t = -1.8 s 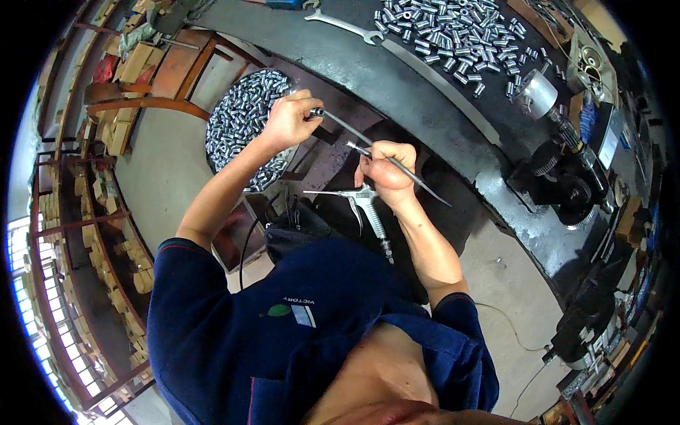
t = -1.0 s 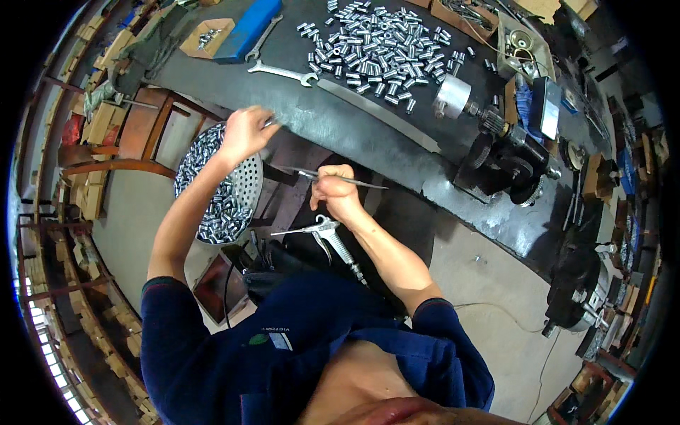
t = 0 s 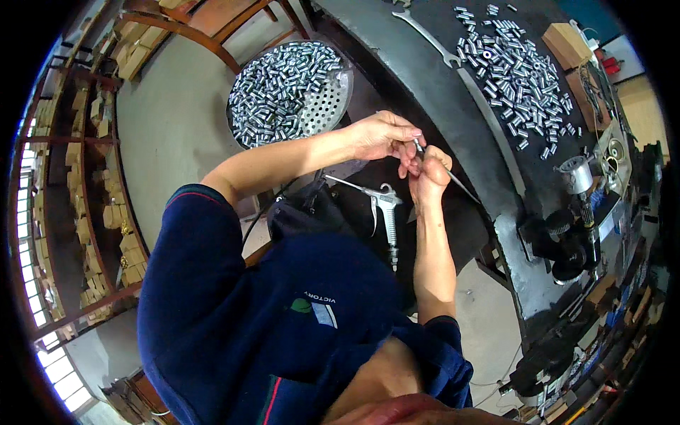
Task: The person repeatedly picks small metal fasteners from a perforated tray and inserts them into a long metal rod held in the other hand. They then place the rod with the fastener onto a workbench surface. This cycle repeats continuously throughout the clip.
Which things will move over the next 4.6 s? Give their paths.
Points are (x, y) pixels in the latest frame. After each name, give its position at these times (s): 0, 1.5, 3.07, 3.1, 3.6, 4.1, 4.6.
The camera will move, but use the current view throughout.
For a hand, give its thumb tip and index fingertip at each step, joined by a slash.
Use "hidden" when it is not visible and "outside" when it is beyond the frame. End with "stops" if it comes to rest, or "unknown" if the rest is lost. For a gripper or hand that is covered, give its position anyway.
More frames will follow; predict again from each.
long thin metal file with short gauge rod: (438, 165) (411, 161) (418, 159) (418, 160) (427, 158) (426, 166) (422, 160)
small cylindrical metal fastener: hidden hidden (397, 130) (396, 130) (383, 111) (376, 108) (370, 71)
left hand: (416, 130)/(423, 143) (283, 108)/(280, 102) (403, 123)/(402, 131) (403, 121)/(401, 131) (388, 120)/(390, 115) (371, 110)/(382, 103) (372, 79)/(374, 68)
right hand: (426, 158)/(429, 170) (395, 163)/(398, 174) (401, 153)/(411, 165) (401, 154)/(412, 165) (410, 154)/(413, 170) (405, 165)/(418, 181) (407, 161)/(413, 176)

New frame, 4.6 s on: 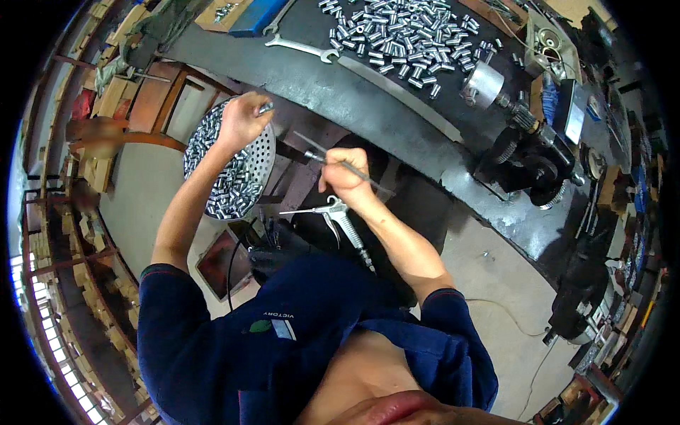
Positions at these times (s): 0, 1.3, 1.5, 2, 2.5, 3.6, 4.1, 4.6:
long thin metal file with short gauge rod: (340, 161) (355, 159) (344, 156) (344, 159) (338, 169) (349, 161) (343, 165) (350, 157)
small cylindrical metal fastener: hidden hidden hidden hidden (286, 159) (282, 141) (294, 152) (289, 100)
left hand: (270, 113)/(269, 103) (303, 152)/(310, 147) (228, 166)/(229, 159) (232, 172)/(232, 170) (277, 150)/(290, 158) (289, 147)/(286, 137) (292, 157)/(298, 144) (298, 106)/(294, 93)
right hand: (326, 170)/(338, 180) (338, 163)/(347, 172) (337, 164)/(349, 171) (333, 165)/(342, 174) (324, 179)/(334, 183) (333, 169)/(348, 176) (325, 174)/(334, 184) (332, 164)/(342, 175)

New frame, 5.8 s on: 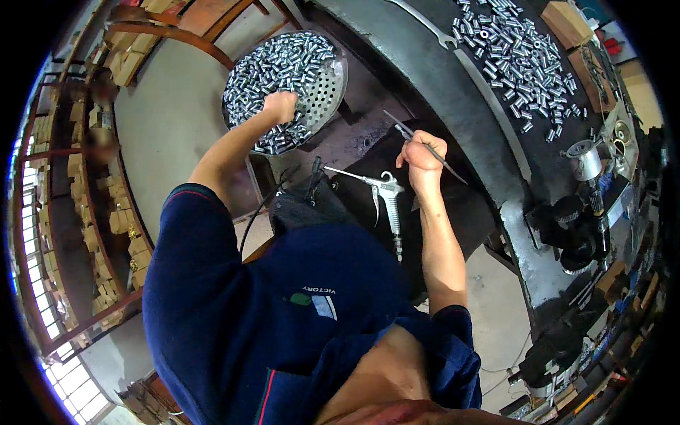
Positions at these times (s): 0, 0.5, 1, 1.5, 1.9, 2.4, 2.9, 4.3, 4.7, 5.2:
small cylindrical metal fastener: hidden (332, 102) (381, 124) (393, 121) (365, 90) (391, 119) (464, 82) hidden hidden hidden
left hand: (290, 110)/(290, 102) (328, 95)/(333, 98) (384, 111)/(385, 121) (398, 127)/(399, 124) (365, 94)/(372, 85) (380, 120)/(399, 113) (463, 90)/(464, 78) (292, 107)/(286, 103) (311, 93)/(309, 96) (360, 89)/(361, 91)
right hand: (410, 146)/(418, 158) (398, 150)/(406, 162) (398, 150)/(411, 158) (402, 146)/(412, 157) (409, 157)/(422, 170) (400, 144)/(402, 158) (402, 144)/(410, 158) (410, 144)/(417, 156) (404, 148)/(410, 161) (402, 148)/(410, 160)

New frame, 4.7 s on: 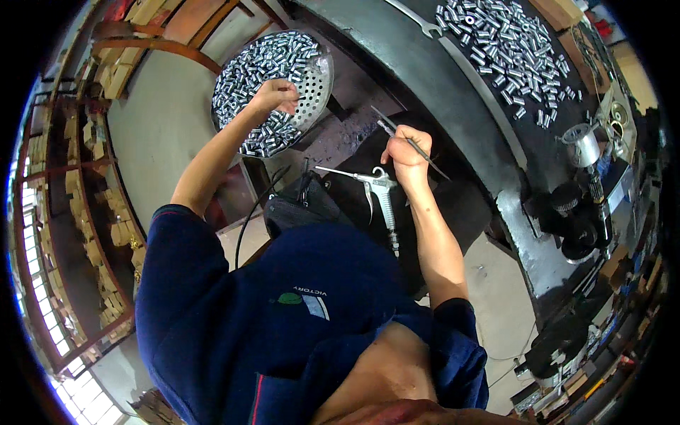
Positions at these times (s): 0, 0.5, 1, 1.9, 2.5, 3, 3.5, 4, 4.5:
long thin metal file with short gauge rod: (410, 141) (411, 142) (408, 145) (419, 149) (404, 147) (400, 145) (395, 144) (393, 141) (390, 139)
small cylindrical metal fastener: hidden (351, 97) (360, 108) (346, 87) (378, 111) (484, 82) hidden hidden hidden
left hand: (297, 93)/(296, 95) (345, 85)/(347, 87) (360, 95)/(363, 110) (349, 95)/(350, 86) (370, 114)/(383, 104) (486, 91)/(486, 78) (428, 40)/(425, 39) (266, 123)/(261, 116) (251, 119)/(253, 115)
right hand: (394, 142)/(401, 154) (392, 142)/(401, 154) (388, 146)/(400, 154) (400, 151)/(412, 163) (384, 145)/(399, 150) (383, 146)/(398, 153) (380, 145)/(395, 152) (377, 144)/(391, 150) (375, 141)/(388, 148)

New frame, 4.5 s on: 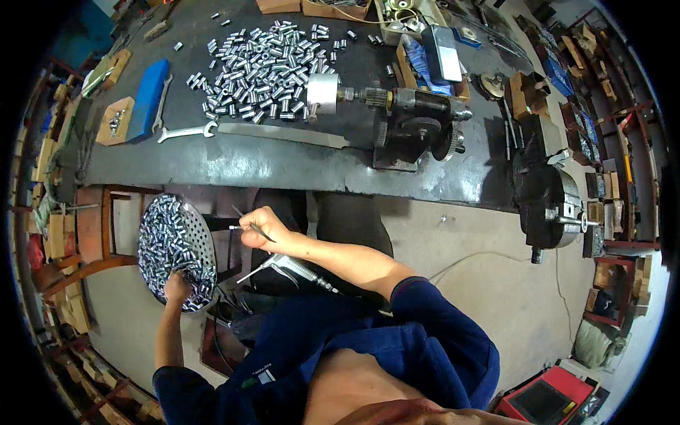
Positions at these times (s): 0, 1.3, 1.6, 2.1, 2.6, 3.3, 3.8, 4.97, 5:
small cylindrical metal fastener: hidden hidden hidden (220, 227) (233, 225) (205, 217) (232, 222) hidden hidden
left hand: (184, 282)/(182, 278) (190, 281)/(186, 274) (181, 269)/(178, 264) (211, 216)/(221, 234) (235, 221)/(237, 222) (205, 221)/(203, 211) (228, 226)/(230, 212) (185, 266)/(183, 265) (192, 274)/(188, 272)
right hand: (246, 236)/(257, 232) (246, 236)/(257, 232) (248, 236)/(257, 234) (253, 229)/(263, 230) (251, 237)/(265, 231) (255, 244)/(265, 244) (248, 240)/(257, 236) stops

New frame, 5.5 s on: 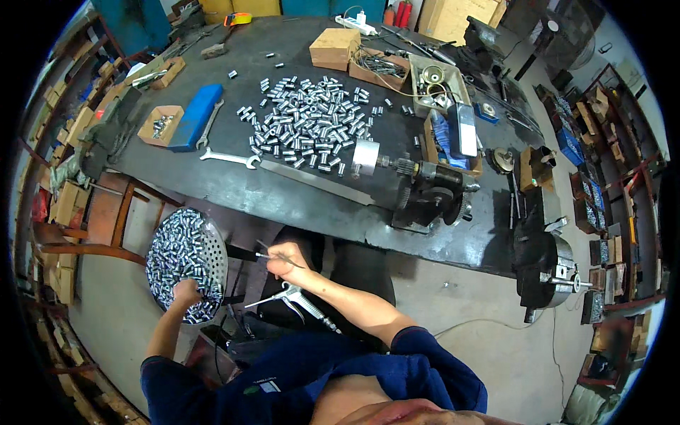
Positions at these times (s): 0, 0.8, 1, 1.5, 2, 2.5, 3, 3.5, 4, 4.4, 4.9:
long thin metal file with short gauge rod: (280, 256) (278, 257) (280, 256) (284, 257) (288, 253) (291, 249) (297, 245) (292, 253) (290, 251) stops
small cylindrical metal fastener: hidden hidden (231, 249) (255, 253) (258, 248) (260, 245) (268, 248) (233, 235) (248, 236) (270, 130) hidden
left hand: (199, 297)/(194, 292) (206, 262)/(209, 263) (230, 248)/(236, 247) (252, 242)/(257, 251) (258, 242)/(261, 243) (263, 240)/(264, 241) (265, 243)/(268, 243) (234, 239)/(235, 231) (247, 240)/(250, 230) (267, 136)/(266, 128) (267, 238)/(269, 251)

